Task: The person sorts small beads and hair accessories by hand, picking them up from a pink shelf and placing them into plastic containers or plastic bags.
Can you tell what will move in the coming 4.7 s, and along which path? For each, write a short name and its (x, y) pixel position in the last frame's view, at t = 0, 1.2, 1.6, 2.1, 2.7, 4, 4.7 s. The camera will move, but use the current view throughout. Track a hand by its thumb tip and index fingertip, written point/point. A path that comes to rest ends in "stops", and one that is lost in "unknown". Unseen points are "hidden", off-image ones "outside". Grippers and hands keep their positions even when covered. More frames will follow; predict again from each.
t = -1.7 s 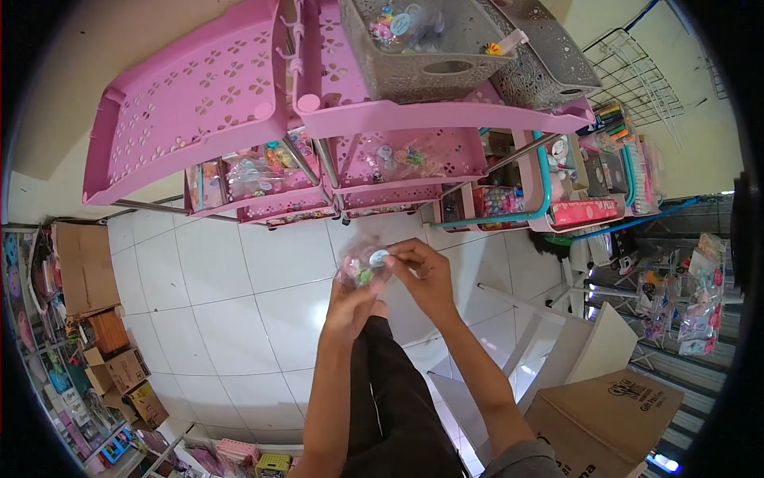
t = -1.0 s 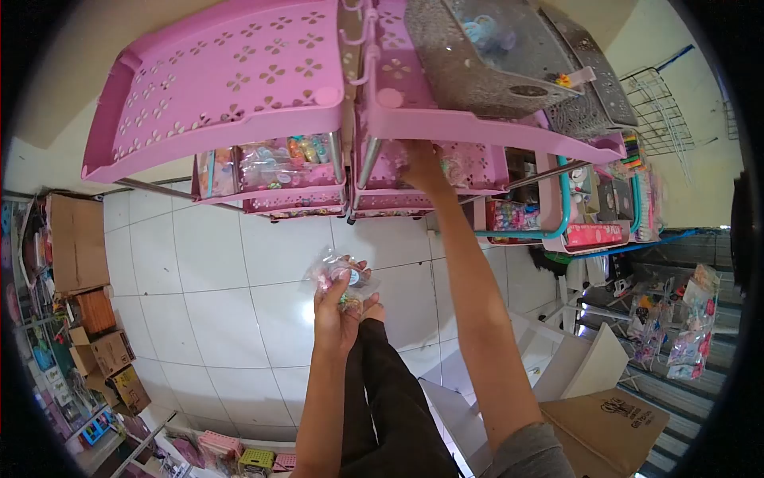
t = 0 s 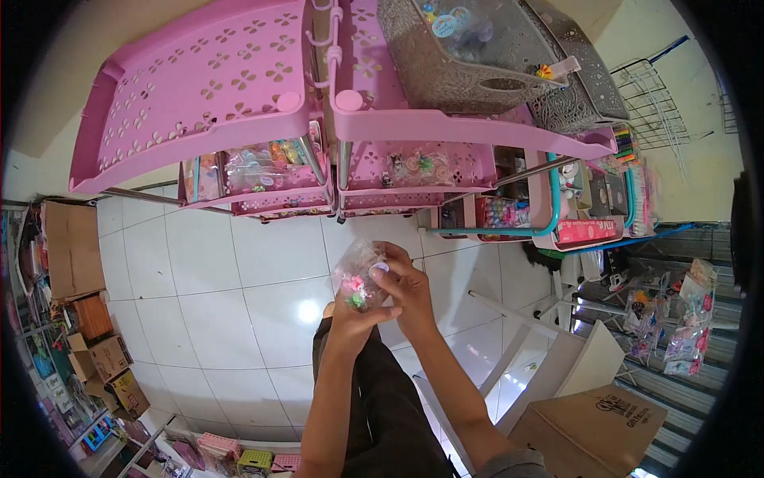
bunch of clear accessory packets: (357, 290) (327, 275) (332, 275) (329, 276) (341, 271) (395, 317) (451, 7)
clear packet with pink flower charm: (362, 272) (322, 272) (328, 271) (325, 272) (335, 266) hidden hidden
clear packet with round label: (408, 166) (408, 166) (408, 166) (394, 168) (389, 269) (419, 301) hidden
left hand: (390, 308)/(378, 264) (338, 285)/(341, 262) (343, 284)/(347, 263) (340, 285)/(343, 264) (350, 282)/(353, 260) (406, 346)/(390, 277) outside
right hand: (374, 276)/(372, 264) (403, 170)/(412, 149) (406, 168)/(421, 152) (390, 172)/(417, 151) (390, 264)/(399, 251) (429, 355)/(436, 310) outside

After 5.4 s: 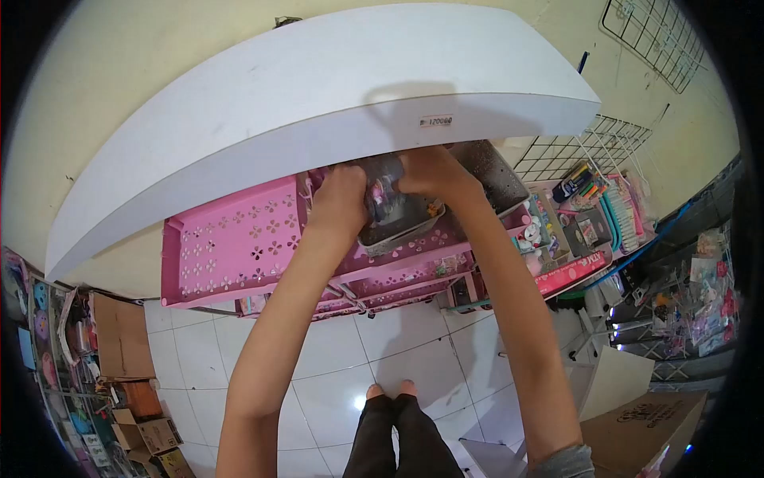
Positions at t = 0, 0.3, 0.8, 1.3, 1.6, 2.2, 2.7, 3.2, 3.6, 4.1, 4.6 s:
clear packet with dark charm: hidden hidden hidden (429, 258) (423, 259) (401, 318) (403, 318) (416, 328) (425, 332) (399, 339) (386, 342)
clear packet with green charm: (444, 261) (444, 261) (444, 261) (444, 261) (444, 261) (440, 283) (434, 312) (446, 325) (418, 347) (407, 363) (397, 361)
clear packet of pale pink accessories: hidden hidden hidden hidden hidden hidden (461, 258) (461, 258) (461, 258) (461, 258) (447, 279)
left hand: (365, 216)/(356, 191) (370, 218)/(358, 178) (344, 295)/(334, 276) (425, 259)/(410, 248) (424, 262)/(405, 259) (407, 330)/(399, 317) (409, 336)/(403, 320) (417, 343)/(412, 325) (408, 343)/(415, 330) (404, 349)/(402, 335) (394, 348)/(392, 338)
right hand: (393, 178)/(392, 146) (413, 174)/(405, 148) (485, 293)/(473, 285) (450, 272)/(461, 251) (455, 280)/(463, 260) (449, 262)/(455, 243) (437, 302)/(431, 295) (465, 314)/(466, 312) (433, 336)/(437, 333) (418, 340)/(422, 331) (440, 248)/(445, 237)

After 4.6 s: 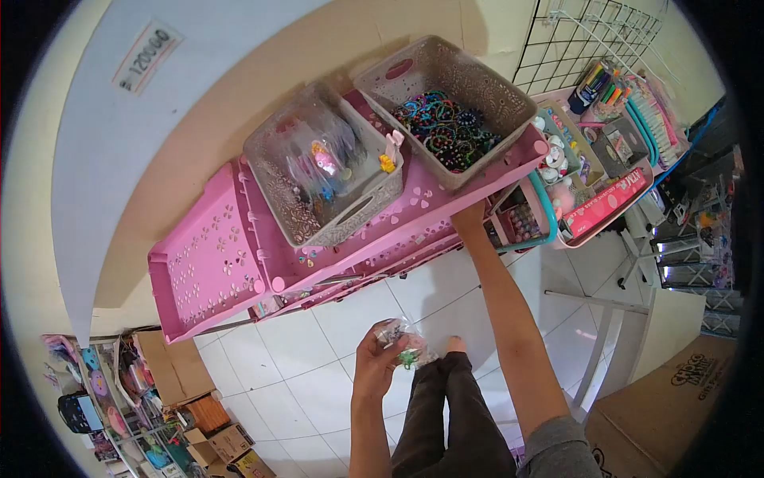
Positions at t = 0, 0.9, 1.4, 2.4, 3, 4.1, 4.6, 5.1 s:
clear packet with green charm: (409, 353) (425, 335) (396, 332) (428, 355) (408, 415) (386, 159) (386, 159) hidden
clear packet of pale pink accessories: (451, 245) (421, 306) (392, 322) (442, 353) (398, 415) (370, 157) (382, 155) hidden
left hand: (402, 339)/(399, 327) (403, 312)/(410, 304) (388, 314)/(387, 310) (422, 353)/(415, 332) (398, 429)/(392, 395) (334, 158)/(315, 117) (368, 151)/(343, 100) (319, 122)/(298, 92)
right hand: (449, 195)/(453, 181) (438, 329)/(449, 310) (454, 218)/(452, 200) (461, 365)/(463, 356) (425, 456)/(441, 427) (372, 141)/(365, 89) (353, 123)/(352, 95) (334, 149)/(324, 110)

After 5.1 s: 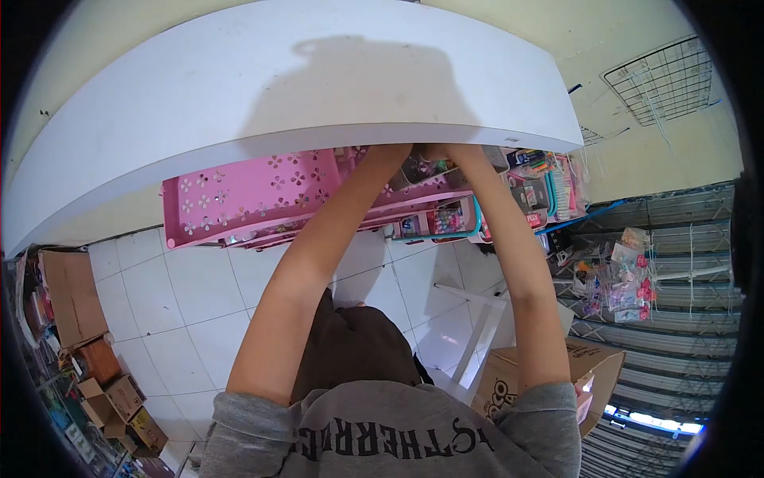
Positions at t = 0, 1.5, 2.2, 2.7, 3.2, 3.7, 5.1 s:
small clear packet of pastel beads: hidden hidden hidden (290, 224) (280, 244) (255, 295) (276, 283)
clear packet of purple accessories: hidden hidden hidden (279, 219) (279, 219) (269, 220) (288, 281)
left hand: (412, 120)/(413, 98) (405, 164)/(416, 168) (302, 275)/(297, 264) (266, 242)/(261, 229) (271, 258)/(268, 243) (259, 290)/(251, 283) (276, 277)/(275, 268)
right hand: (424, 142)/(421, 117) (468, 314)/(463, 304) (398, 286)/(392, 279) (304, 228)/(308, 216) (293, 244)/(294, 236) (287, 229)/(281, 221) (306, 283)/(312, 275)

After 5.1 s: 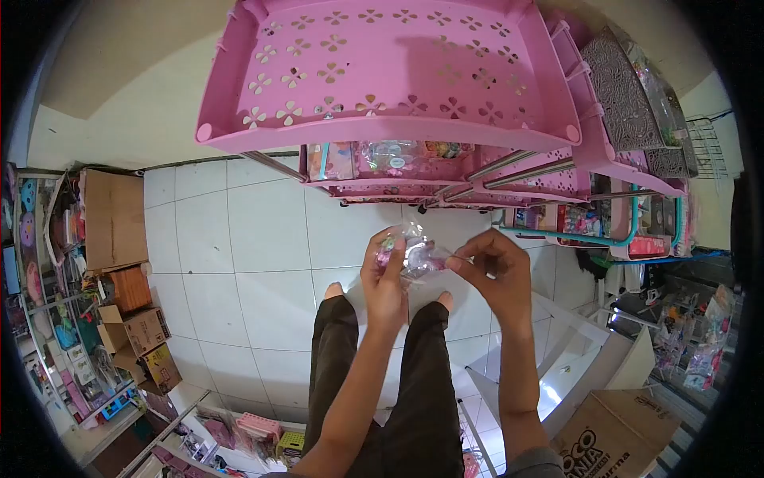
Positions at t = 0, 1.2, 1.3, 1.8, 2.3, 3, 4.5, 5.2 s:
small clear packet of pastel beads: (392, 252) (343, 240) (343, 238) (360, 251) hidden hidden hidden hidden
clear packet of purple accessories: (418, 255) (355, 240) (357, 239) hidden hidden hidden hidden hidden
clear packet of pink hair accessories: (392, 155) (385, 175) (376, 208) (379, 247) (372, 254) (345, 265) (344, 259) hidden
clear packet of green beads: hidden hidden (376, 154) (376, 154) (376, 154) (376, 154) (376, 154) (392, 229)
left hand: (393, 243)/(391, 227) (353, 231)/(344, 224) (352, 227)/(346, 220) (359, 241)/(372, 231) (347, 248)/(362, 239) (362, 247)/(364, 244) (343, 251)/(343, 246) (344, 216)/(358, 205)
right hand: (451, 265)/(463, 253) (410, 183)/(414, 174) (404, 208)/(405, 198) (422, 232)/(414, 217) (411, 243)/(411, 234) (370, 284)/(371, 212) (399, 158)/(401, 150) (412, 238)/(421, 231)

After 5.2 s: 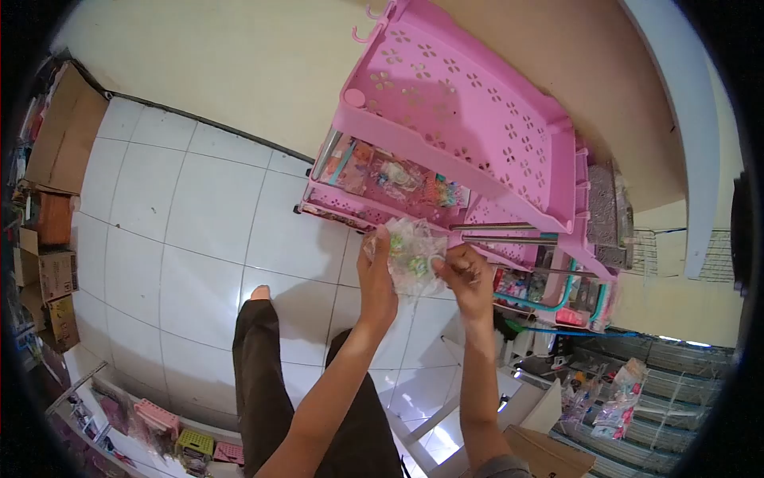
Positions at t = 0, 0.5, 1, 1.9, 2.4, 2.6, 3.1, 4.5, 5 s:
clear packet of green beads: (413, 253) (397, 259) (344, 270) (328, 257) (351, 272) (348, 275) (339, 264) (346, 256) (427, 412)
clear packet with blue charm: (395, 178) (395, 178) (395, 178) (404, 178) (345, 262) (335, 269) (324, 258) (325, 254) (417, 407)
clear packet of small pink beads: hidden hidden hidden hidden (401, 186) (401, 186) (403, 170) (334, 247) (463, 444)
clear packet of small trinkets: hidden hidden hidden hidden hidden hidden hidden (422, 214) (460, 413)
left hand: (388, 231)/(394, 224) (374, 237)/(371, 225) (350, 261)/(331, 246) (330, 249)/(311, 237) (333, 259)/(332, 245) (347, 264)/(331, 251) (341, 252)/(323, 241) (357, 250)/(327, 230) (472, 427)/(458, 392)
right hand: (435, 266)/(443, 262) (426, 261)/(433, 253) (402, 223)/(406, 210) (420, 182)/(422, 171) (367, 276)/(375, 262) (374, 273)/(377, 260) (406, 172)/(410, 164) (421, 227)/(426, 218) (451, 415)/(471, 398)

